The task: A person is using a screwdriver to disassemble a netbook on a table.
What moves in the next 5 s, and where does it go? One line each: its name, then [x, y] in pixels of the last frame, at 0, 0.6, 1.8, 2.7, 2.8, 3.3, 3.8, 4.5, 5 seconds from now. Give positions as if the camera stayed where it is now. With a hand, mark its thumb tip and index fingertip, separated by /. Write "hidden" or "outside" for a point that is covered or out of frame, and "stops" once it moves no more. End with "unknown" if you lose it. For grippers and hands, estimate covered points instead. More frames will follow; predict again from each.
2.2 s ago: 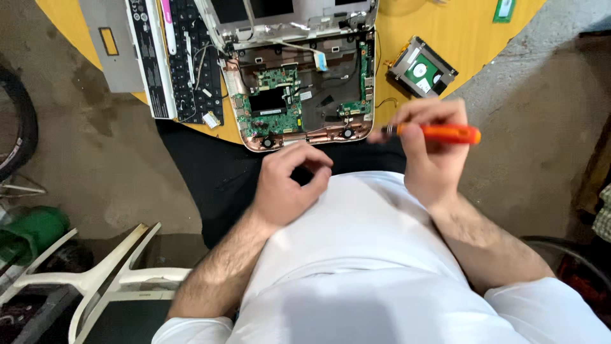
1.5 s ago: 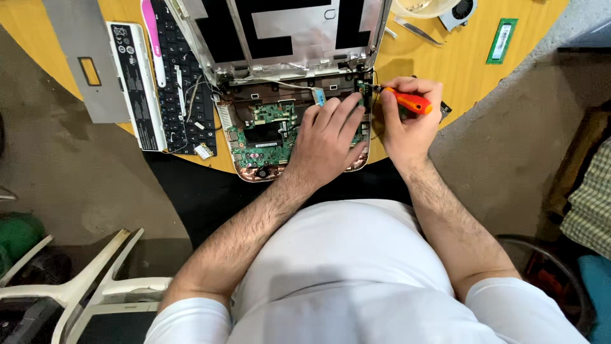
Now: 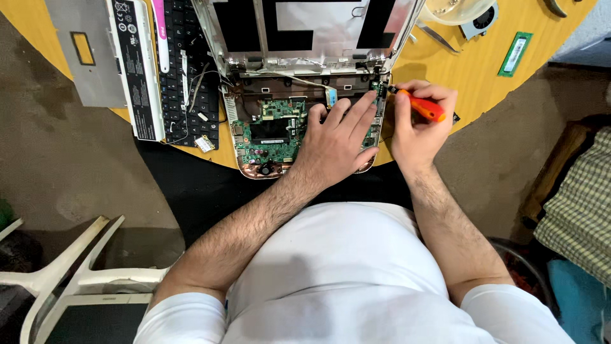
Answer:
red and orange screwdriver: [420, 105] [419, 103] [425, 96] [438, 87] [437, 87] [436, 85] stops
left hand: [378, 146]/[373, 107] [378, 146]/[372, 107] [378, 145]/[375, 104] [374, 162]/[379, 103] [375, 162]/[379, 103] [381, 156]/[373, 116] [362, 134]/[371, 125] [363, 136]/[372, 125] [376, 142]/[374, 133]
right hand: [400, 90]/[416, 97] [399, 89]/[417, 96] [405, 82]/[423, 87] [422, 74]/[431, 78] [422, 75]/[431, 77] [422, 74]/[431, 76] stops

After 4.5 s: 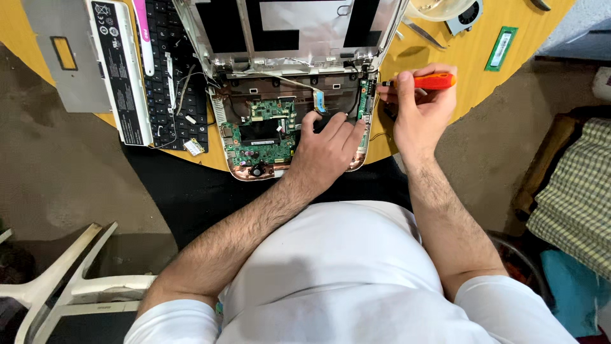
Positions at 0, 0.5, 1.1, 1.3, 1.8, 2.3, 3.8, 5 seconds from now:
red and orange screwdriver: [421, 82] [420, 79] [424, 87] [421, 88] [420, 93] [415, 97] [412, 89] [413, 91]
left hand: [353, 134]/[361, 124] [366, 140]/[364, 132] [367, 103]/[365, 100] [367, 104]/[365, 98] [361, 104]/[355, 104] [356, 103]/[352, 105] [365, 75]/[360, 82] [366, 81]/[360, 82]
right hand: [406, 71]/[416, 73] [404, 69]/[416, 73] [413, 79]/[417, 80] [410, 80]/[416, 81] [402, 85]/[415, 85] [394, 88]/[409, 90] [398, 85]/[420, 82] [397, 86]/[419, 83]

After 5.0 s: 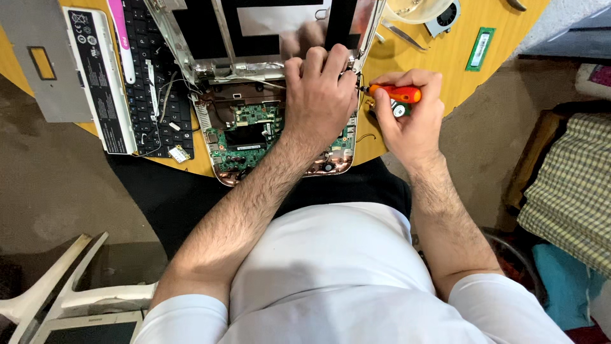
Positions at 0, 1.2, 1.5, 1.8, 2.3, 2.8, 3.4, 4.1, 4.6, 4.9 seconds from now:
red and orange screwdriver: [395, 93] [392, 89] [391, 89] [391, 89] [389, 91] [389, 90] [385, 112] [381, 117] stops
left hand: [350, 83]/[344, 85] [350, 106]/[345, 93] [351, 108]/[350, 89] [350, 108]/[350, 88] [351, 111]/[350, 86] stops
right hand: [380, 88]/[401, 85] [377, 83]/[398, 81] [376, 81]/[396, 81] [374, 82]/[395, 81] [368, 84]/[387, 80] [372, 81]/[389, 81] [371, 107]/[386, 112] [369, 113]/[380, 121] [367, 112]/[375, 121] [366, 111]/[373, 119]

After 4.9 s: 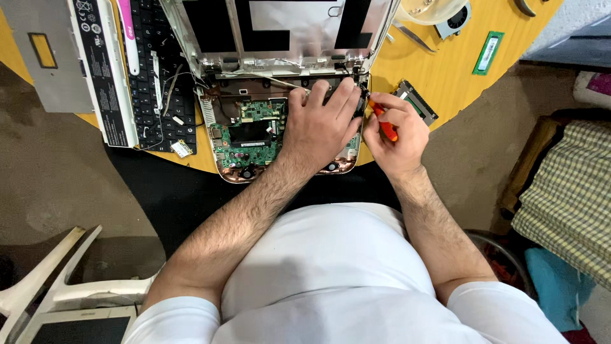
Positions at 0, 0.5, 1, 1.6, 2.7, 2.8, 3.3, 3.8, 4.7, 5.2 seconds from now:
red and orange screwdriver: [383, 119] [389, 96] [378, 95] [369, 89] [367, 84] [367, 84] [368, 85] [368, 86] stops
right hand: [372, 111]/[379, 120] [380, 93]/[388, 93] [375, 88]/[390, 95] [358, 88]/[395, 104] [377, 90]/[382, 87] [364, 88]/[382, 78] [373, 94]/[378, 91] [375, 93]/[387, 87] [382, 94]/[393, 89] [378, 90]/[393, 87]

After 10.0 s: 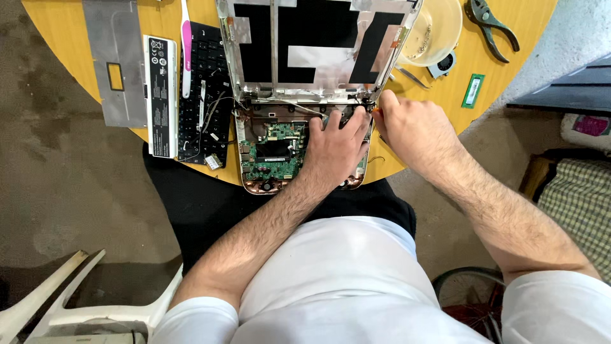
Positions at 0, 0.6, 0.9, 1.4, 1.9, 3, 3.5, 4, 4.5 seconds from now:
red and orange screwdriver: [376, 112] [403, 163] [402, 187] [409, 170] [469, 77] [463, 55] [420, 163] [405, 182] [401, 180]
left hand: [366, 144]/[365, 117] [372, 154]/[368, 151] [364, 183]/[361, 183] [357, 183]/[360, 183] [347, 176]/[330, 191] [340, 176]/[336, 183] [394, 189]/[391, 159] [393, 203]/[392, 194] [383, 201]/[381, 198]
right hand: [384, 116]/[391, 113] [402, 164]/[401, 158] [397, 188]/[397, 183] [412, 170]/[400, 164] [467, 83]/[471, 71] [459, 56]/[463, 47] [445, 153]/[426, 154] [428, 170]/[410, 170] [425, 171]/[407, 170]

